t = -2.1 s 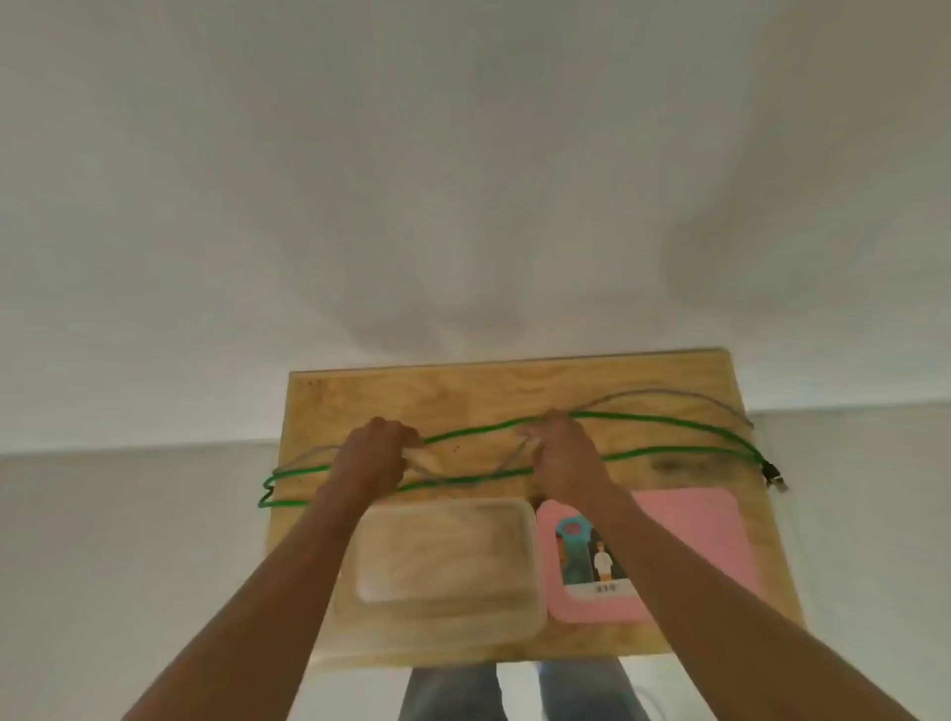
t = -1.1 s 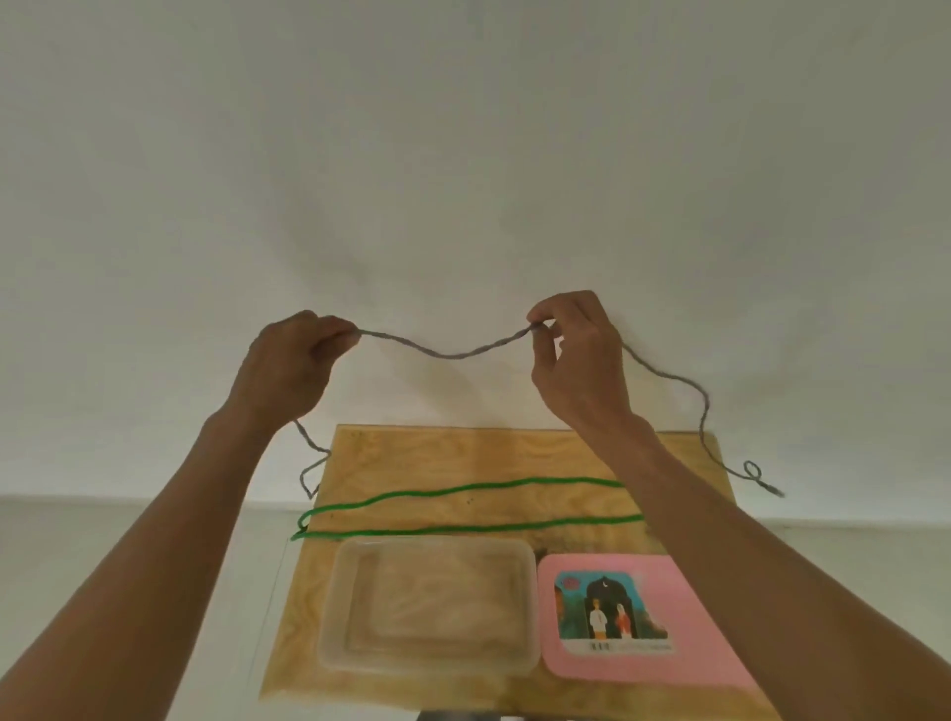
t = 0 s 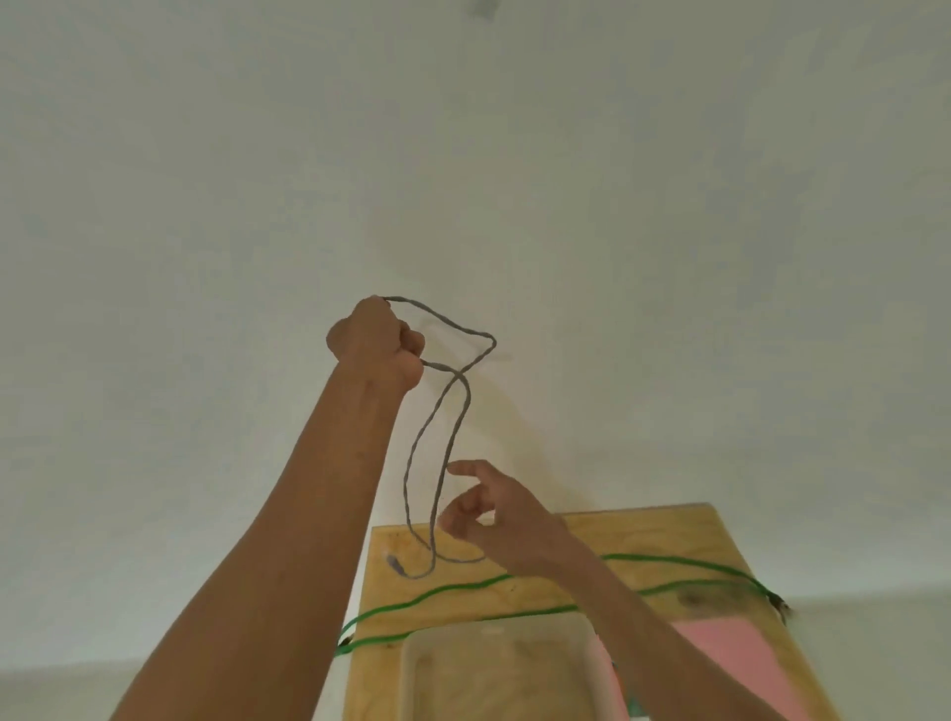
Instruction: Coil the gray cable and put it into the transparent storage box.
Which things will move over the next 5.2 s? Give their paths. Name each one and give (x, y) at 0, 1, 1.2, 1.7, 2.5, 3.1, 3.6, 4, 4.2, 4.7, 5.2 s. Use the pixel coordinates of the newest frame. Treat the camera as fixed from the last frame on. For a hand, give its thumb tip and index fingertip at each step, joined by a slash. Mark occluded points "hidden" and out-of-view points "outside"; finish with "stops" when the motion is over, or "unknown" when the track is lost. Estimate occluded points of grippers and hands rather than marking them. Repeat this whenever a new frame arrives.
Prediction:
gray network cable: (453, 379) (538, 367) (546, 440) (603, 492) (548, 473) (615, 481) (603, 419) (617, 414) (617, 408) (552, 392) (648, 408)
left hand: (393, 326)/(393, 312) (596, 433)/(615, 485) (550, 398)/(573, 465) (588, 409)/(625, 402) (538, 340)/(558, 329) (544, 369)/(563, 409) (599, 343)/(620, 337) (572, 363)/(588, 407) (611, 346)/(662, 406) (562, 311)/(575, 325) (663, 354)/(693, 389)
right hand: (437, 513)/(447, 470) (576, 334)/(565, 365) (568, 374)/(574, 385) (540, 454)/(583, 434) (538, 432)/(541, 465) (581, 390)/(582, 390) (568, 416)/(562, 425) (598, 385)/(594, 386) (605, 342)/(607, 338) (567, 435)/(557, 450) (644, 345)/(611, 358)

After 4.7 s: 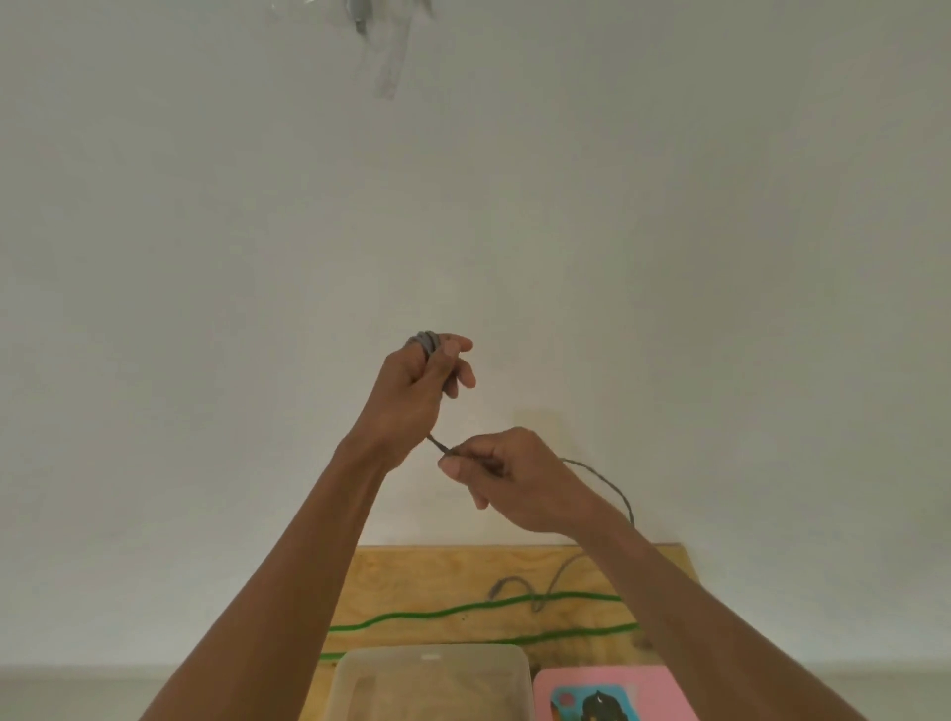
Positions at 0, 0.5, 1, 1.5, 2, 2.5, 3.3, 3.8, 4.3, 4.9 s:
gray network cable: (438, 416) (496, 432) (435, 377) (480, 391) (454, 392) (485, 384) (483, 423) (449, 363) (467, 410) (461, 407)
left hand: (448, 343)/(468, 356) (506, 383)/(526, 415) (446, 345)/(462, 358) (480, 328)/(517, 357) (461, 340)/(472, 401) (473, 329)/(520, 356) (474, 355)/(521, 422) (435, 306)/(479, 336) (467, 336)/(500, 424) (441, 322)/(455, 401)
right hand: (446, 456)/(445, 471) (494, 375)/(482, 387) (456, 439)/(446, 444) (478, 381)/(478, 399) (477, 382)/(463, 379) (479, 396)/(485, 411) (482, 361)/(490, 352) (465, 430)/(454, 437) (477, 386)/(498, 383) (457, 380)/(481, 386)

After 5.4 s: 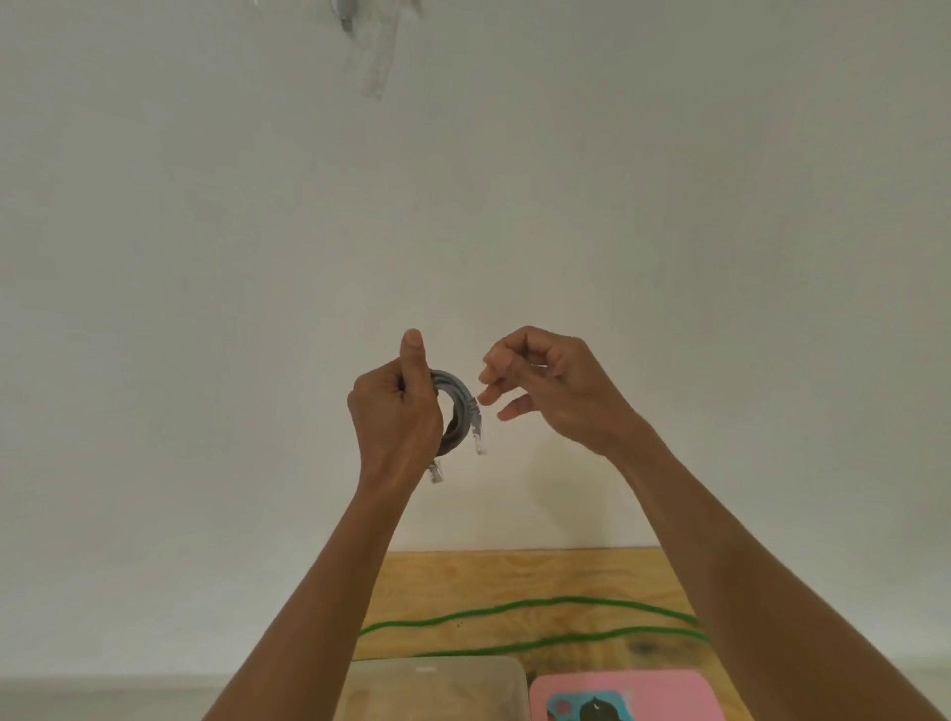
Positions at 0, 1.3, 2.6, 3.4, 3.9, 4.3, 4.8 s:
gray network cable: (453, 413) (439, 413) (452, 410) (427, 413) (426, 430) (420, 435) (393, 428)
left hand: (410, 330)/(409, 409) (390, 342)/(403, 413) (410, 328)/(433, 398) (389, 334)/(417, 397) (396, 344)/(401, 419) (393, 353)/(402, 421) (345, 356)/(356, 425)
right hand: (492, 359)/(488, 372) (477, 374)/(463, 359) (450, 395)/(425, 372) (431, 409)/(428, 378) (436, 413)/(430, 387) (413, 442)/(417, 405) (422, 449)/(426, 400)

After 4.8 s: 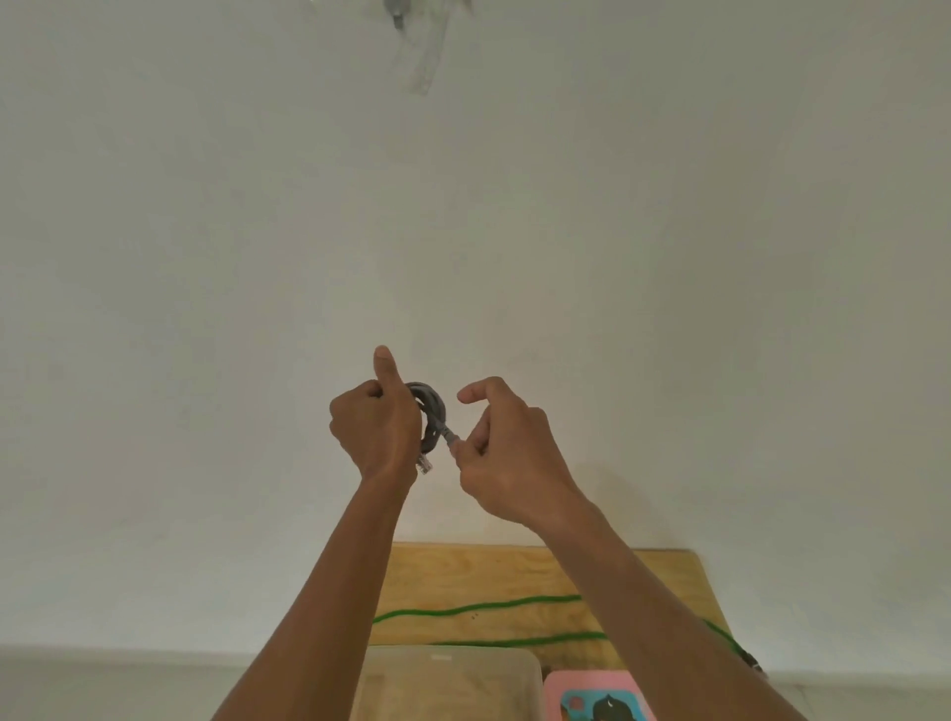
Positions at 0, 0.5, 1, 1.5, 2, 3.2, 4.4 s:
gray network cable: (426, 418) (451, 421) (452, 427) (446, 431) (401, 466) (403, 693) (384, 701)
left hand: (381, 346)/(391, 414) (410, 367)/(421, 423) (414, 371)/(427, 426) (402, 383)/(417, 438) (358, 416)/(378, 466) (349, 640)/(357, 624) (356, 673)/(361, 641)
right hand: (455, 440)/(459, 392) (457, 421)/(466, 393) (450, 413)/(458, 419) (449, 416)/(442, 410) (405, 454)/(400, 445) (420, 673)/(417, 664) (405, 672)/(414, 671)

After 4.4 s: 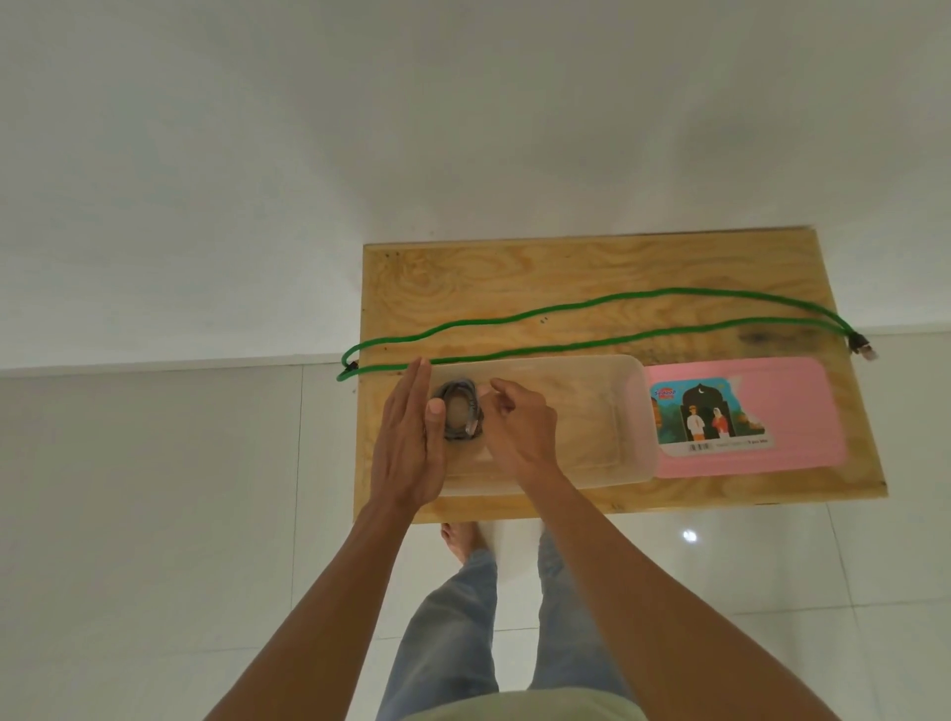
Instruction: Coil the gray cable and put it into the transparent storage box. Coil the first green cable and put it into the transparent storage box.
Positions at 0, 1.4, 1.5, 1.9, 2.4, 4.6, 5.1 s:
green network cable: (591, 302) (599, 314) (599, 312) (524, 188) (505, 60) (665, 176) outside
left hand: (433, 399)/(424, 362) (442, 311)/(439, 313) (440, 298)/(436, 300) (373, 181)/(373, 199) outside unknown
right hand: (486, 387)/(490, 382) (545, 314)/(534, 300) (545, 308)/(533, 289) (530, 171)/(527, 160) (411, 301)/(397, 240) outside outside

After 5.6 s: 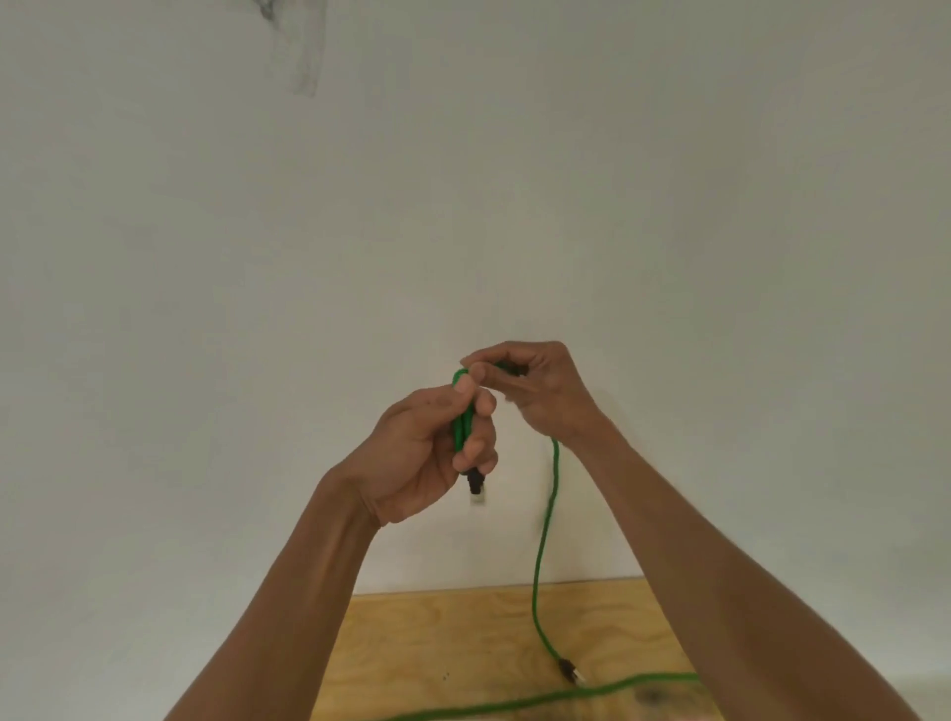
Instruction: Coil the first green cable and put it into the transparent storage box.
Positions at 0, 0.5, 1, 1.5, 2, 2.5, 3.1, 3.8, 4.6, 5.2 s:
green network cable: (468, 409) (423, 391) (408, 394) (485, 436) (442, 395) (478, 464) (423, 404) (471, 448) (492, 447) (442, 438)
left hand: (477, 380)/(495, 414) (427, 326)/(451, 333) (411, 344)/(431, 349) (498, 401)/(518, 436) (452, 348)/(477, 365) (476, 399)/(516, 471) (438, 358)/(449, 387) (472, 379)/(479, 478) (464, 385)/(472, 440) (401, 388)/(429, 438)
right hand: (474, 373)/(467, 360) (459, 444)/(452, 451) (468, 444)/(444, 421) (483, 380)/(480, 381) (459, 472)/(442, 473) (477, 407)/(481, 394) (466, 486)/(450, 480) (488, 406)/(485, 424) (490, 399)/(489, 415) (445, 433)/(456, 421)

